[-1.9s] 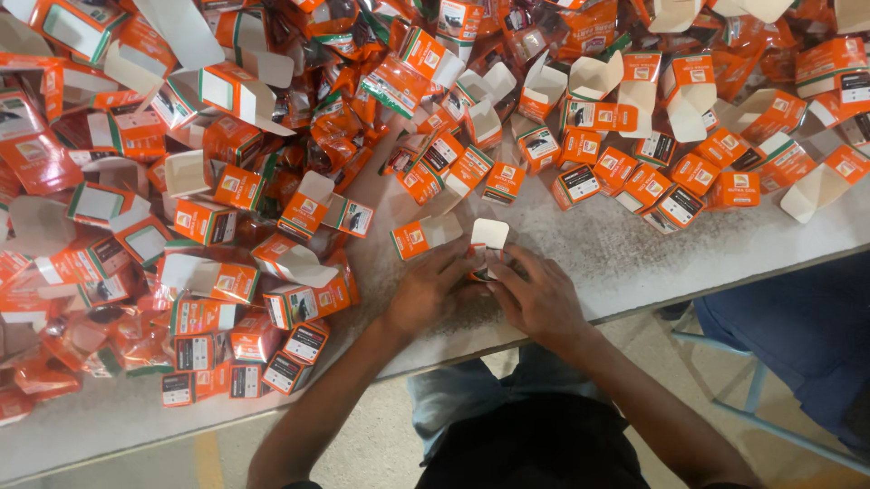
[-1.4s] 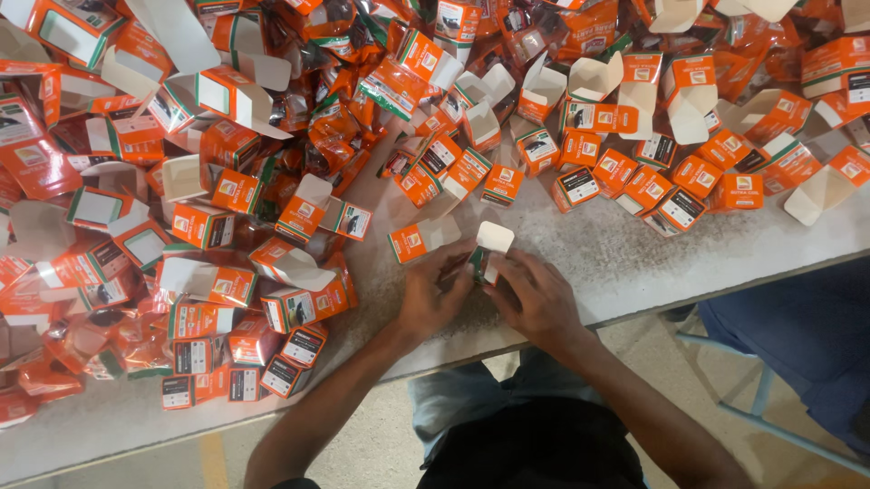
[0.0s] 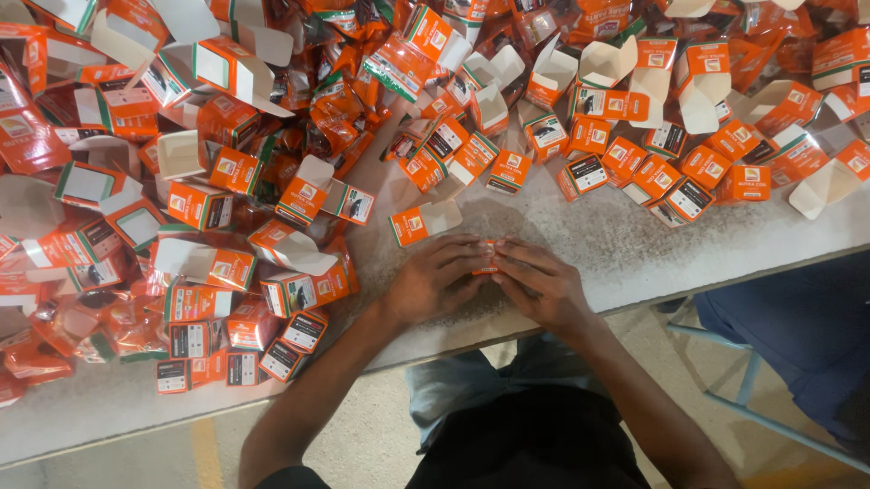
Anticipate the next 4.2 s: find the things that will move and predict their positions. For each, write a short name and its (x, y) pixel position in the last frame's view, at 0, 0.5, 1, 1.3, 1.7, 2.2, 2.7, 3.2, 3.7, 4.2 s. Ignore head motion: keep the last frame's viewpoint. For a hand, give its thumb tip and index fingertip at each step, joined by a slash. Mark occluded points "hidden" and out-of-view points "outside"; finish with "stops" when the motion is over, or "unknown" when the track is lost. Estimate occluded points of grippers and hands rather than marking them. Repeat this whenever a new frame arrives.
small orange carton: (488, 257) (488, 261) (563, 200) stops
small orange carton: (420, 223) (420, 223) (444, 236) (449, 240) (461, 235) (469, 258) (462, 243) (476, 245) stops
orange and green plastic packet: hidden hidden hidden hidden hidden hidden hidden (556, 211) (477, 244) (480, 251)
left hand: (482, 281)/(486, 261) (483, 297)/(492, 272) (453, 273)/(446, 251) (457, 270)/(451, 243) (470, 260)/(463, 242) (463, 297)/(473, 263) (461, 282)/(463, 250) (479, 275)/(484, 217) (484, 276)/(483, 224) (483, 283)/(473, 202)
right hand: (497, 278)/(495, 258) (502, 285)/(500, 269) (404, 173)/(397, 152) (354, 167)/(304, 128) (298, 158)/(263, 58) (351, 137)/(302, 92) (355, 131)/(318, 82) (562, 212)/(566, 168) (474, 261)/(486, 229) (492, 278)/(477, 240)

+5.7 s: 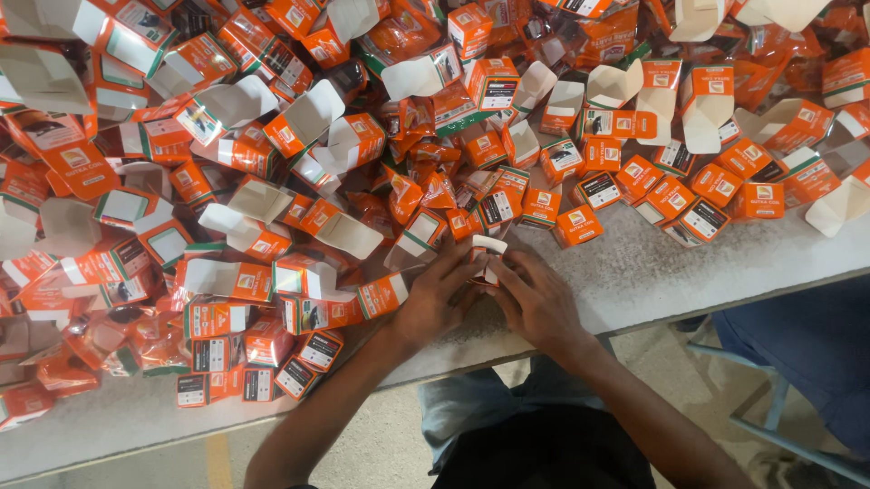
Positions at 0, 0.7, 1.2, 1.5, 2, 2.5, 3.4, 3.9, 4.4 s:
small orange carton: (487, 264) (485, 276) (489, 272) (491, 268) (635, 223) stops
small orange carton: (420, 234) (420, 234) (420, 234) (420, 234) hidden hidden (525, 268) (514, 271) (535, 261)
orange and green plastic packet: hidden hidden hidden hidden hidden (512, 230) (597, 260) (565, 272) (554, 252)
left hand: (480, 291)/(482, 259) (471, 295)/(478, 282) (483, 309)/(477, 290) (481, 307)/(491, 286) (472, 226)/(468, 220) (526, 306)/(500, 248) (541, 298)/(526, 258) (519, 283)/(507, 272) (529, 296)/(526, 226)
right hand: (489, 291)/(490, 259) (505, 295)/(502, 271) (500, 291)/(494, 277) (499, 296)/(500, 280) (517, 280)/(540, 235) (519, 223)/(517, 211) (595, 287)/(621, 232) (562, 283)/(569, 252) (550, 272)/(563, 237)

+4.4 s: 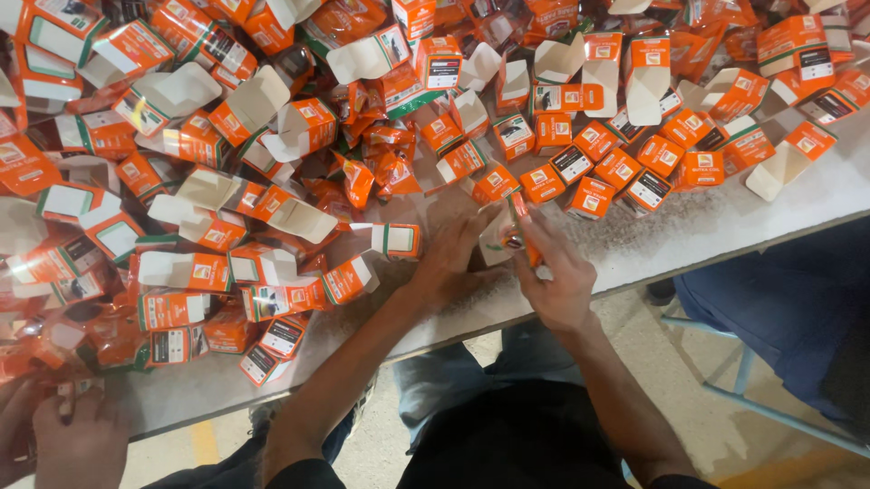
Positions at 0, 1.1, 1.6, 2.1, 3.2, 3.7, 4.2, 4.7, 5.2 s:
small orange carton: (500, 240) (508, 237) (503, 228) (497, 224) (497, 233) (495, 233) (494, 229) (528, 205) (521, 209)
orange and green plastic packet: (518, 231) (514, 250) (511, 233) (502, 226) hidden hidden hidden hidden hidden
small orange carton: (396, 240) (396, 240) (396, 240) (396, 240) (396, 240) (396, 240) (396, 240) (397, 228) (409, 255)
left hand: (501, 277)/(493, 207) (517, 276)/(516, 218) (512, 262)/(508, 206) (505, 248)/(477, 208) (487, 256)/(488, 229) (493, 254)/(488, 243) (481, 266)/(490, 246) (415, 235)/(402, 212) (439, 274)/(434, 265)
right hand: (517, 251)/(525, 215) (527, 271)/(521, 248) (511, 280)/(505, 243) (508, 267)/(507, 220) (517, 254)/(527, 244) (515, 248)/(511, 236) (509, 260)/(507, 242) (474, 234)/(471, 216) (383, 166)/(379, 136)

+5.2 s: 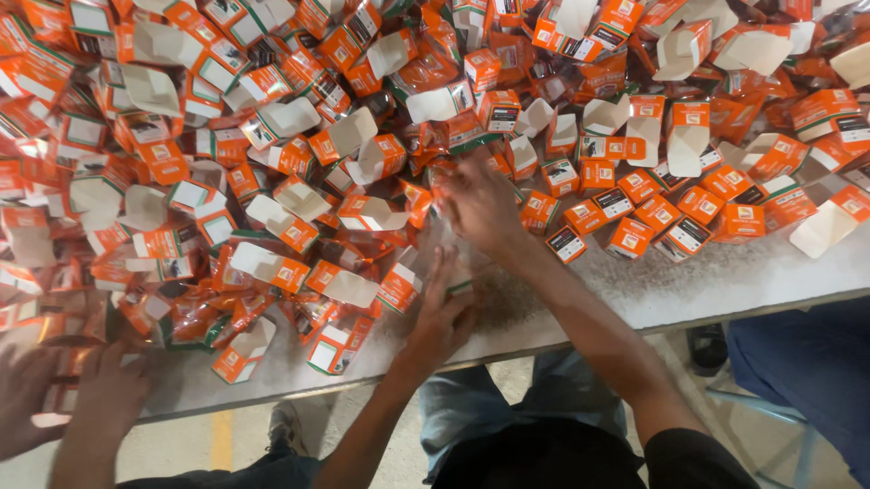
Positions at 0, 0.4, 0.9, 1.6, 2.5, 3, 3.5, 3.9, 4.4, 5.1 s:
small orange carton: (455, 278) (463, 277) (490, 258) (509, 272) (509, 274) (509, 272) (511, 267) (513, 267) (513, 285) (511, 284)
orange and green plastic packet: (421, 202) (548, 329) (551, 306) (536, 268) (533, 287) (531, 284) (529, 282) hidden hidden hidden
left hand: (478, 305)/(475, 295) (482, 298)/(461, 273) (495, 283)/(490, 267) (528, 314)/(527, 236) (546, 311)/(549, 251) (526, 307)/(526, 259) (525, 311)/(532, 263) (525, 318)/(529, 272) (522, 318)/(523, 299) (518, 334)/(517, 311)
right hand: (439, 200)/(439, 174) (556, 328)/(564, 284) (557, 314)/(552, 287) (539, 292)/(557, 261) (553, 306)/(558, 281) (531, 323)/(542, 288) (544, 303)/(554, 272) (534, 308)/(536, 276) (543, 313)/(548, 300) (538, 317)/(536, 306)

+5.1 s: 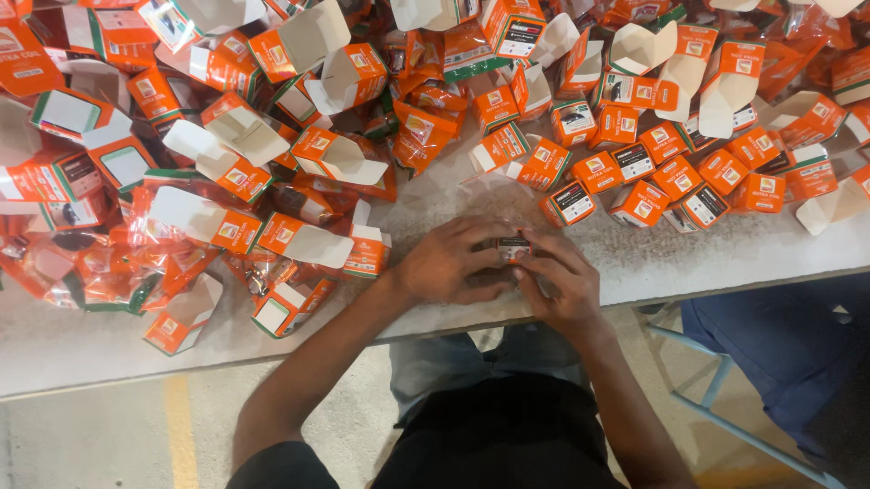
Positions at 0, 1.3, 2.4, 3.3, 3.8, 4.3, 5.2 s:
small orange carton: (364, 253) (432, 300) (485, 256) (486, 260) (488, 268) (489, 269) (484, 258)
orange and green plastic packet: (423, 136) (417, 137) (483, 268) (488, 263) (487, 271) (488, 271) (482, 261)
left hand: (499, 287)/(500, 264) (443, 298)/(423, 267) (492, 289)/(473, 238) (495, 293)/(473, 242) (502, 288)/(484, 235) (497, 286)/(480, 227) (497, 252)/(479, 230)
right hand: (520, 269)/(520, 258) (400, 164)/(385, 119) (492, 281)/(490, 248) (496, 284)/(499, 255) (496, 308)/(500, 261) (501, 294)/(498, 247) (507, 278)/(513, 244)

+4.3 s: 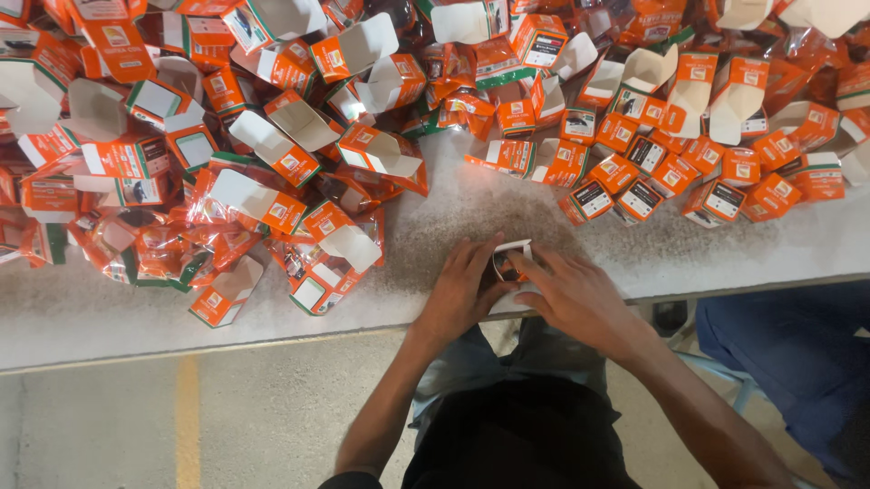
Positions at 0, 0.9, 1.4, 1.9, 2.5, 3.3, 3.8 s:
small orange carton: (510, 264) (503, 258) (486, 260) (488, 259) (492, 266) (494, 262) (551, 229)
orange and green plastic packet: (508, 268) (501, 262) (485, 263) hidden hidden hidden hidden
left hand: (514, 289)/(499, 232) (514, 257)/(497, 236) (484, 279)/(454, 247) (486, 295)/(482, 256) (485, 285)/(483, 267) (490, 293)/(481, 279) (365, 273)/(374, 250)
right hand: (518, 297)/(516, 251) (523, 283)/(530, 249) (507, 280)/(503, 253) (499, 291)/(491, 258) (507, 280)/(507, 261) (503, 286)/(499, 272) (544, 255)/(550, 242)

